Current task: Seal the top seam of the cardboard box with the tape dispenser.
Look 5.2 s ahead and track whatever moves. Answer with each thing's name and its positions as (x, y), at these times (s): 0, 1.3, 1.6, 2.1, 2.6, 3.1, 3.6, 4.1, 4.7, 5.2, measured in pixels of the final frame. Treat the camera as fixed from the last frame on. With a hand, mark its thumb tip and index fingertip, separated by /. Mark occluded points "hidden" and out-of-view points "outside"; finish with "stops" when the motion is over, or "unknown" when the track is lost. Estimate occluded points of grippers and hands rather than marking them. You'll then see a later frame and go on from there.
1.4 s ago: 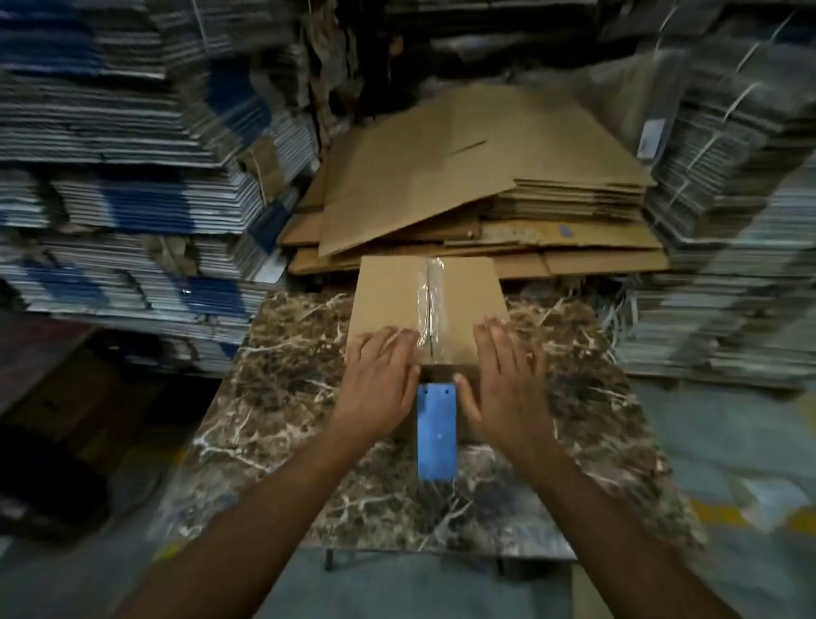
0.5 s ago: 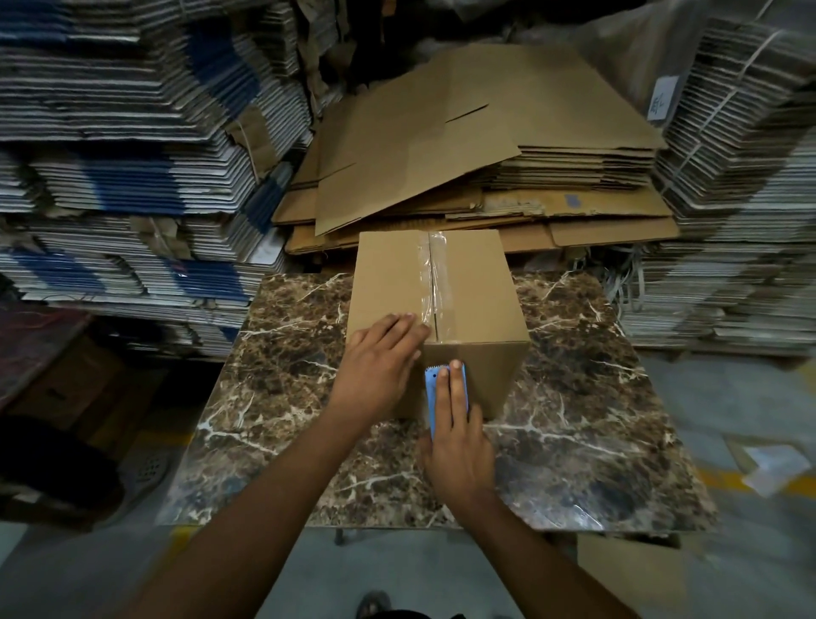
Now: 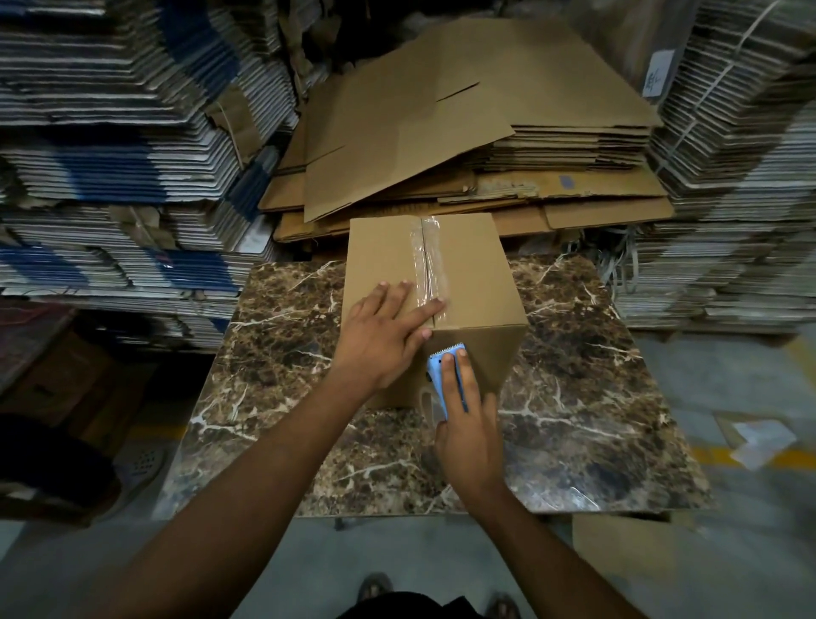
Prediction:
blue tape dispenser with clear tape roll: (450, 387) (444, 398) (444, 402) (443, 405) (442, 403) (443, 407) (447, 425) (440, 404) (439, 392) (439, 395)
right hand: (453, 425)/(454, 356) (430, 413)/(440, 371) (430, 423)/(439, 376) (423, 427)/(437, 381) (422, 430)/(440, 383) (424, 431)/(440, 386) (429, 453)/(441, 405) (421, 440)/(437, 385) (418, 411)/(436, 361) (417, 415)/(436, 365)

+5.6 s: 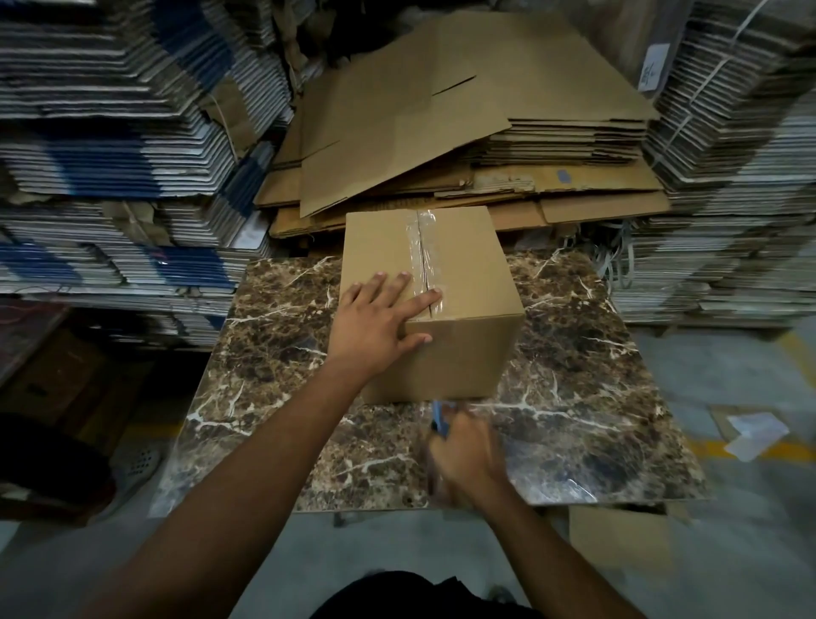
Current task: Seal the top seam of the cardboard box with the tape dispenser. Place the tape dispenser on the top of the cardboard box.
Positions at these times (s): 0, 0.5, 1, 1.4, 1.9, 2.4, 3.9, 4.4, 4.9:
blue tape dispenser with clear tape roll: (441, 431) (447, 399) (480, 383) (486, 388) (486, 385) (473, 375) (446, 258) (421, 275) (420, 272)
left hand: (431, 333)/(436, 285) (430, 333)/(435, 284) (444, 346)/(430, 292) (449, 351)/(423, 300) (443, 355)/(424, 295) (424, 375)/(430, 295) (414, 284)/(408, 268) (393, 315)/(403, 292) (417, 324)/(414, 301)
right hand: (435, 433)/(441, 429) (433, 427)/(440, 377) (463, 412)/(475, 364) (467, 418)/(482, 372) (468, 417)/(483, 366) (456, 408)/(473, 357) (430, 301)/(458, 280) (411, 348)/(429, 307) (447, 317)/(440, 307)

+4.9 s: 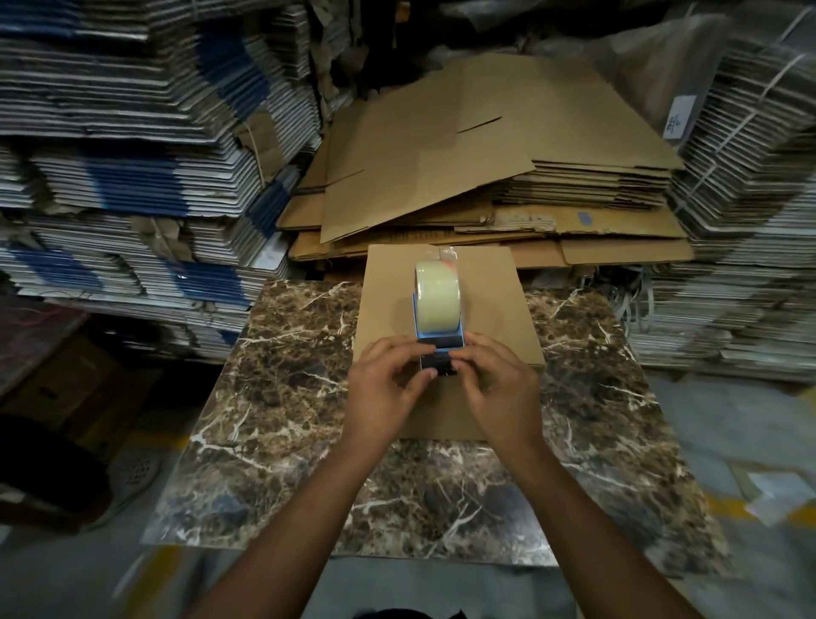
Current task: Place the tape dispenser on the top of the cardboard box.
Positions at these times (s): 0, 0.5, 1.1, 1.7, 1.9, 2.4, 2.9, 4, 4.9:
left hand: (432, 369)/(430, 345) (425, 364)/(429, 353) (427, 369)/(429, 358) (434, 375)/(437, 372) (434, 383)/(438, 375) (435, 378)/(438, 368) (431, 374)/(417, 317) (431, 366)/(429, 354) (430, 366)/(429, 358)
right hand: (463, 363)/(457, 353) (455, 367)/(451, 359) (451, 366)/(450, 366) (454, 372)/(453, 374) (455, 377)/(455, 378) (460, 374)/(466, 337) (461, 366)/(457, 360) (465, 363)/(462, 354) (466, 363)/(465, 360)

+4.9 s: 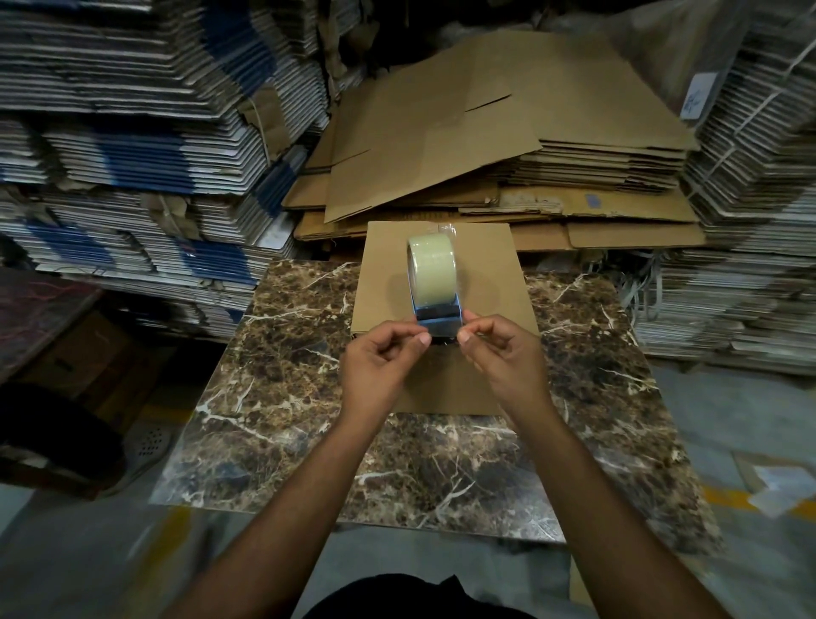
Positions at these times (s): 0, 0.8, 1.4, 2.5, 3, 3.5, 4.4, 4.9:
blue tape dispenser with clear tape roll: (435, 287) (434, 289) (438, 293) (438, 297) (439, 298) (444, 313) (283, 359) (284, 353)
left hand: (423, 340)/(422, 331) (423, 346)/(424, 342) (428, 353)/(410, 346) (441, 358)/(408, 346) (398, 349)/(401, 343) (413, 341)/(417, 328) (255, 390)/(255, 376) (256, 387)/(272, 371)
right hand: (459, 338)/(457, 334) (461, 335)/(460, 345) (456, 350)/(472, 341) (458, 355)/(481, 339) (498, 324)/(491, 325) (473, 292)/(454, 327) (299, 378)/(293, 364) (291, 364)/(298, 354)

